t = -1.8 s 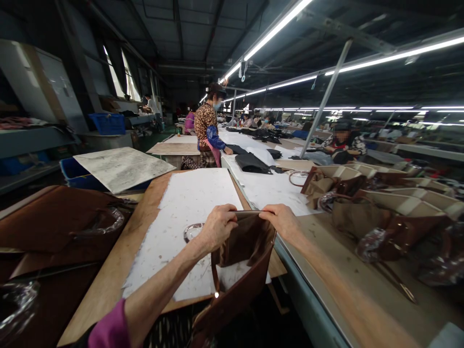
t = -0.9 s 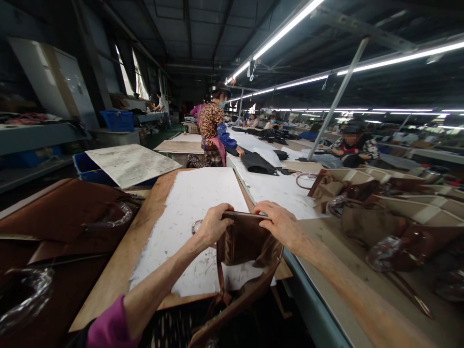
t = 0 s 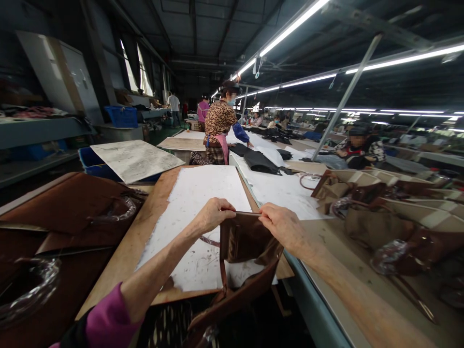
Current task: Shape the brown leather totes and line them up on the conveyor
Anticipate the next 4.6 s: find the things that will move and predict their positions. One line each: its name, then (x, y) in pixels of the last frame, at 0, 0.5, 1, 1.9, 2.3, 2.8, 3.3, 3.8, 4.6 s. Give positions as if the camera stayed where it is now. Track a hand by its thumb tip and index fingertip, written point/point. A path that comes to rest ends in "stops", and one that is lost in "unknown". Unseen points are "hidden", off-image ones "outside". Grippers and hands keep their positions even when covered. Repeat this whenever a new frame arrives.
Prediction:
brown leather tote with olive lining: (245, 266) (246, 263) (252, 265) (269, 253) (265, 252) (267, 251) (269, 252) (268, 252) (272, 253)
left hand: (234, 214)/(236, 215) (234, 215)/(237, 219) (251, 219)/(248, 224) (229, 215)/(224, 226) (224, 210)/(227, 207) (239, 205)/(242, 204) (241, 204)/(240, 203) (241, 204)/(240, 204) (247, 199)/(244, 203)
right hand: (262, 216)/(261, 219) (263, 215)/(264, 220) (275, 224)/(279, 213) (262, 204)/(256, 205) (255, 204)/(251, 203) (259, 203)/(254, 202) (254, 202)/(253, 201) (253, 204)/(253, 202) (260, 201)/(258, 199)

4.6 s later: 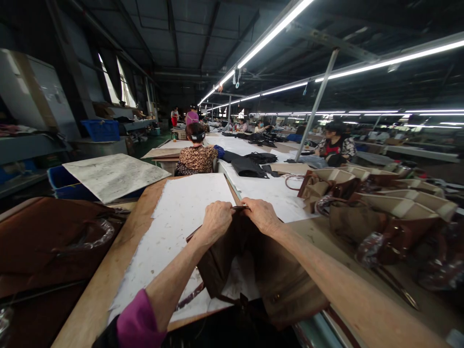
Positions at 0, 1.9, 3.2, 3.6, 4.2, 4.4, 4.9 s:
brown leather tote with olive lining: (261, 265) hidden (197, 284) (214, 275) (204, 280) (208, 284) (215, 271)
stained white work sheet: (186, 238) (186, 238) (198, 238) (201, 238) (204, 238) (204, 240) (214, 248)
left hand: (232, 210)/(230, 214) (179, 247)/(185, 243) (176, 246)/(181, 241) (192, 236)/(195, 232) (185, 247)/(188, 240) (186, 244)/(189, 239) (200, 230)/(203, 227)

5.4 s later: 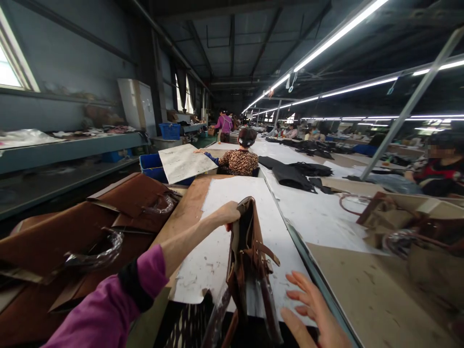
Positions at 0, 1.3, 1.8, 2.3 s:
brown leather tote with olive lining: (246, 259) (253, 254) (263, 249) (260, 255)
left hand: (237, 221)/(240, 222) (242, 224)/(242, 228) (224, 211)/(229, 213) (234, 218)/(235, 220)
right hand: (290, 309)/(293, 276) (273, 268)/(270, 247) (316, 263)/(309, 261) (311, 270)/(300, 254)

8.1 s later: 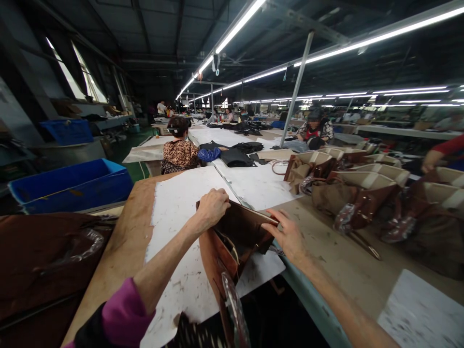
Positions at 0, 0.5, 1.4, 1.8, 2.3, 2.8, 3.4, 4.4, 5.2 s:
left hand: (229, 204)/(226, 208) (230, 203)/(226, 206) (214, 210)/(220, 192) (217, 205)/(219, 200) (218, 203)/(221, 201) (222, 202)/(225, 202) (222, 202)/(224, 202) (223, 201)/(225, 203) (224, 204)/(228, 201)
right hand: (265, 223)/(264, 213) (266, 215)/(265, 221) (251, 207)/(254, 211) (251, 207)/(254, 211) (252, 208)/(255, 212) (251, 210)/(254, 216) (240, 202)/(242, 206) (247, 208)/(249, 213) (251, 218)/(253, 220)

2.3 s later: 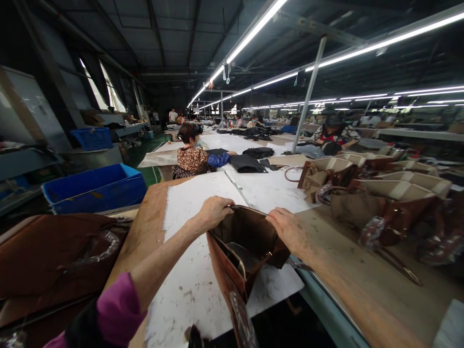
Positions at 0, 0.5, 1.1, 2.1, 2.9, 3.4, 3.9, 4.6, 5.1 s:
brown leather tote with olive lining: (245, 247) (245, 250) (246, 250) (246, 250) (247, 258) (248, 251) (257, 258) (256, 258) (260, 261)
left hand: (232, 211)/(234, 209) (236, 210)/(238, 211) (236, 210)/(238, 210) (237, 210)/(239, 211) (238, 212)/(242, 209) (222, 218)/(221, 208) (236, 213)/(244, 208) (239, 213)/(239, 214) (238, 214)/(238, 205)
right hand: (267, 218)/(271, 223) (267, 221)/(270, 226) (255, 211)/(257, 215) (262, 218)/(264, 223) (267, 229)/(269, 232) (253, 214)/(256, 216) (263, 220)/(266, 224) (263, 217)/(266, 221) (268, 221)/(269, 225)

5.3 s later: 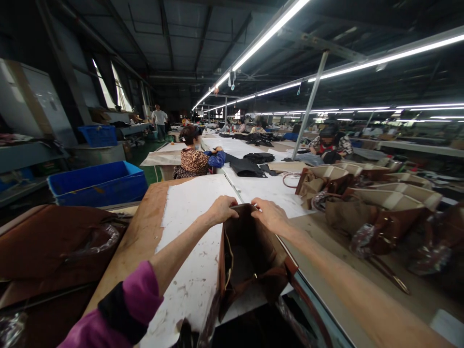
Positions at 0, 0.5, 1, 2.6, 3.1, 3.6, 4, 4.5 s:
brown leather tote with olive lining: (251, 257) (251, 261) (246, 263) (250, 251) (249, 260) (250, 265) (244, 255) (241, 256)
left hand: (237, 216)/(238, 211) (238, 208)/(235, 214) (240, 209)/(239, 212) (213, 241)/(219, 232) (215, 239)/(218, 230) (214, 234)/(216, 224) (211, 232)/(214, 227) (211, 234)/(215, 229)
right hand: (253, 214)/(251, 209) (245, 208)/(239, 207) (242, 212)/(239, 212) (264, 220)/(258, 214) (266, 222)/(258, 220) (265, 219)/(258, 219) (253, 223)/(240, 213) (245, 227)/(236, 225)

